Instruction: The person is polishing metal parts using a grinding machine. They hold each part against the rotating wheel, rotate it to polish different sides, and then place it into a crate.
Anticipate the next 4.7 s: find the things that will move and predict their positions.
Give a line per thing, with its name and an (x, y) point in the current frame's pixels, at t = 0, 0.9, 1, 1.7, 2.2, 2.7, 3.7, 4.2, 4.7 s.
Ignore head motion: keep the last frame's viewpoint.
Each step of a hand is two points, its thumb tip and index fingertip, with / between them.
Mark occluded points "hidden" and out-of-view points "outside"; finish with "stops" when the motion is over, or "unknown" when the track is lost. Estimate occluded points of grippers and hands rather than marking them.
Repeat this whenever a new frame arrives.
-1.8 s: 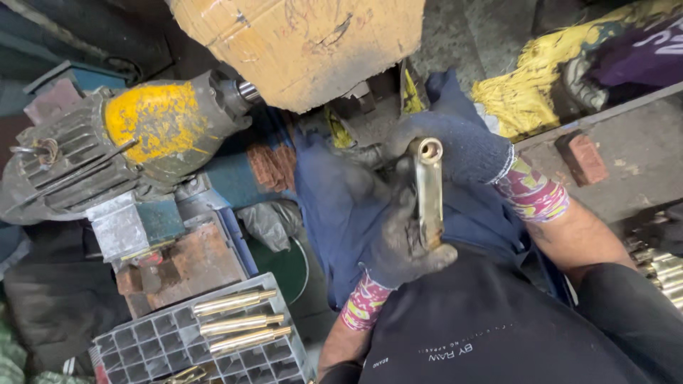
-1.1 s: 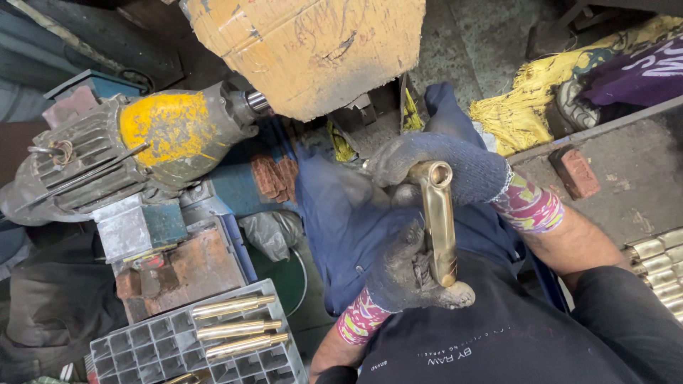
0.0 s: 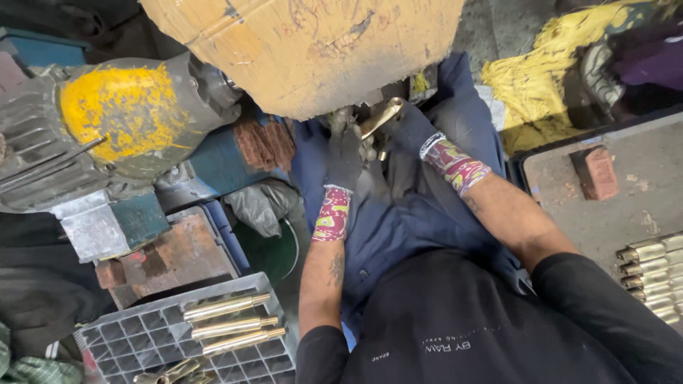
L-shaped brass spout: (381, 118) (430, 244) (427, 212) (394, 112) (380, 115) (395, 111) (424, 214) (457, 279) (451, 281)
left hand: (370, 136)/(343, 111) (410, 193)/(403, 178) (402, 188)/(389, 175) (399, 121)/(390, 114) (386, 121)/(385, 117) (392, 121)/(391, 114) (405, 193)/(404, 179) (439, 245)/(451, 223) (431, 232)/(451, 212)
right hand: (373, 124)/(375, 116) (406, 216)/(410, 188) (437, 237)/(429, 190) (412, 123)/(419, 98) (382, 123)/(385, 113) (404, 113)/(407, 112) (439, 265)/(442, 234) (459, 341)/(463, 299) (464, 330)/(472, 292)

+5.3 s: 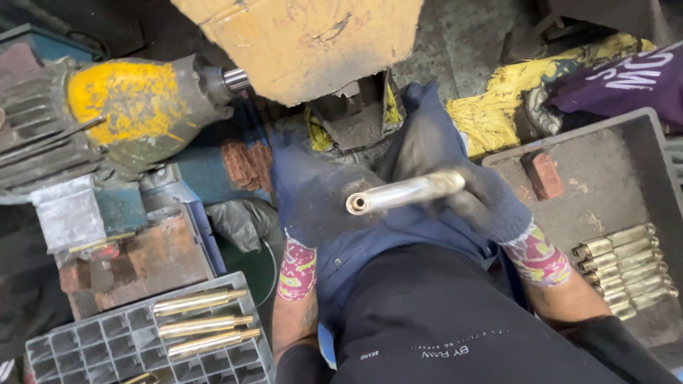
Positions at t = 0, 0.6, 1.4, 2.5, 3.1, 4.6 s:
L-shaped brass spout: (406, 192) (317, 154) (314, 150) (307, 143) (353, 162) (369, 133)
reddish-brown polishing compound block: (543, 175) (540, 169) (483, 134) (556, 134) (544, 179) (544, 179)
left hand: (377, 208)/(374, 187) (326, 169)/(313, 170) (324, 170)/(314, 172) (315, 167)/(307, 164) (382, 198)/(360, 184) (354, 112)/(346, 97)
right hand: (450, 200)/(431, 182) (525, 182)/(564, 168) (486, 132)/(476, 140) (534, 143)/(562, 125) (423, 191)/(426, 151) (355, 159)/(355, 144)

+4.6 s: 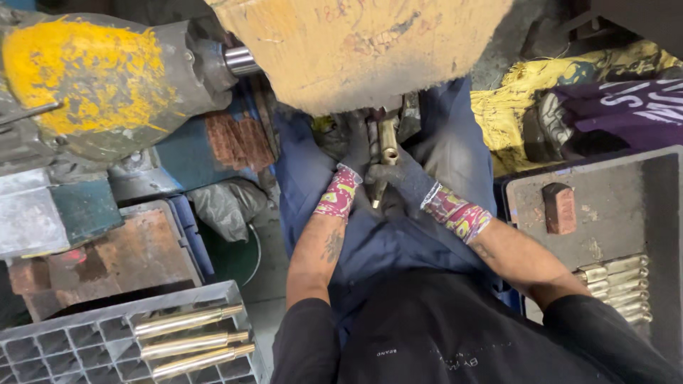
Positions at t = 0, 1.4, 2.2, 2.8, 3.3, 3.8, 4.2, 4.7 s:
L-shaped brass spout: (388, 142) (391, 141) (373, 150) (471, 291) (469, 287) (452, 274) (458, 258) (362, 155)
left hand: (372, 112)/(363, 92) (370, 112)/(381, 102) (341, 117)/(364, 109) (434, 292)/(447, 223) (437, 290)/(447, 215) (421, 304)/(443, 214) (401, 262)/(408, 227) (333, 116)/(362, 115)
right hand: (372, 174)/(372, 154) (378, 162)/(378, 148) (362, 176)/(354, 154) (431, 304)/(441, 231) (429, 316)/(460, 229) (425, 308)/(430, 244) (434, 321)/(422, 292) (363, 197)/(355, 173)

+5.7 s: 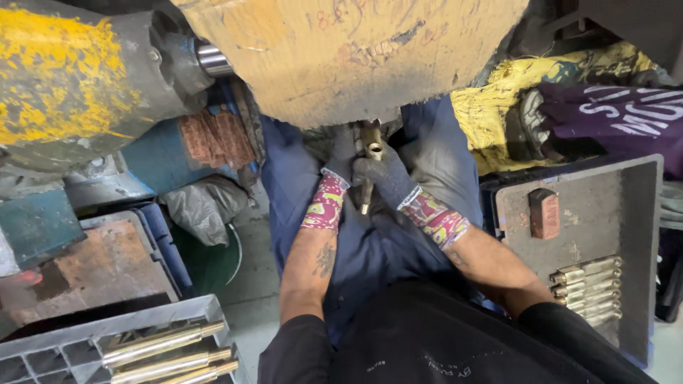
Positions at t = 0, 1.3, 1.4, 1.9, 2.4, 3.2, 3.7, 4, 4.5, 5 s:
L-shaped brass spout: (372, 144) (424, 294) (439, 311) (455, 317) (361, 153) (376, 147) (376, 147) (372, 147) (425, 301) (473, 355)
left hand: (353, 111)/(367, 107) (395, 319)/(408, 265) (409, 335)/(418, 274) (437, 345)/(444, 277) (327, 107)/(352, 108) (352, 111)/(375, 114) (350, 103)/(374, 106) (343, 99)/(366, 95) (392, 305)/(389, 235) outside/(441, 275)
right hand: (359, 165)/(359, 150) (410, 324)/(391, 293) (420, 319)/(411, 279) (429, 350)/(417, 297) (347, 179)/(342, 174) (361, 172)/(362, 156) (360, 170)/(362, 154) (354, 167)/(357, 151) (403, 366)/(387, 314) (484, 249)/(433, 301)

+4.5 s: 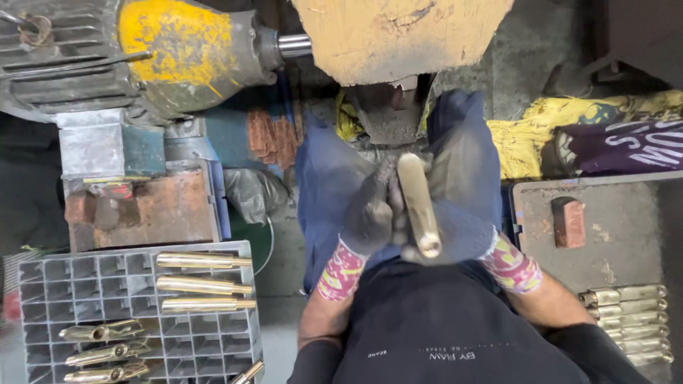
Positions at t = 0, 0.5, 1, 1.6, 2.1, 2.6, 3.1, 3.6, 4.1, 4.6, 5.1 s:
L-shaped brass spout: (418, 205) (448, 225) (387, 134) (401, 136) (410, 134) (394, 128) (426, 211) (456, 220) (451, 218) (453, 217) (446, 213)
left hand: (389, 197)/(396, 160) (415, 234)/(428, 165) (357, 99)/(394, 103) (384, 105)/(405, 110) (387, 109)/(401, 117) (373, 102)/(392, 105) (391, 198)/(417, 186) (415, 205)/(440, 187) (422, 206)/(445, 184) (410, 198)/(431, 174) (405, 193)/(421, 164)
right hand: (393, 249)/(386, 215) (457, 126)/(421, 191) (379, 171)/(374, 155) (386, 145)/(385, 134) (393, 146)/(391, 136) (375, 132)/(376, 136) (415, 207)/(407, 190) (432, 192)/(420, 184) (440, 167)/(426, 170) (434, 272)/(431, 238) (433, 274)/(428, 234)

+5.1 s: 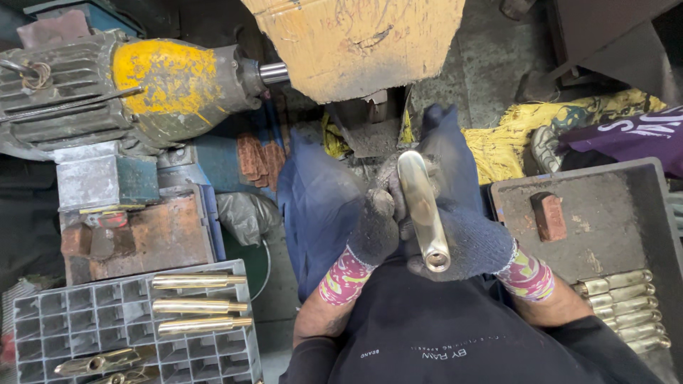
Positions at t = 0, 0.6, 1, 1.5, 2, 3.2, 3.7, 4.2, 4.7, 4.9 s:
L-shaped brass spout: (423, 210) (398, 198) (373, 148) (387, 149) (375, 142) (445, 194) (476, 188) (467, 183) (467, 197) (466, 198)
left hand: (380, 193)/(393, 166) (373, 176)/(380, 149) (360, 125)/(363, 115) (375, 133)/(389, 138) (360, 121)/(373, 122) (337, 186)/(388, 144) (333, 200)/(360, 188) (343, 223)/(342, 221) (350, 238)/(346, 233) (350, 238)/(344, 232)
right hand: (419, 271)/(410, 234) (406, 247)/(392, 208) (361, 163)/(361, 159) (370, 155)/(370, 151) (359, 151)/(359, 147) (419, 255)/(408, 229) (453, 261)/(439, 229) (457, 236)/(419, 182) (448, 251)/(421, 201) (446, 251)/(423, 202)

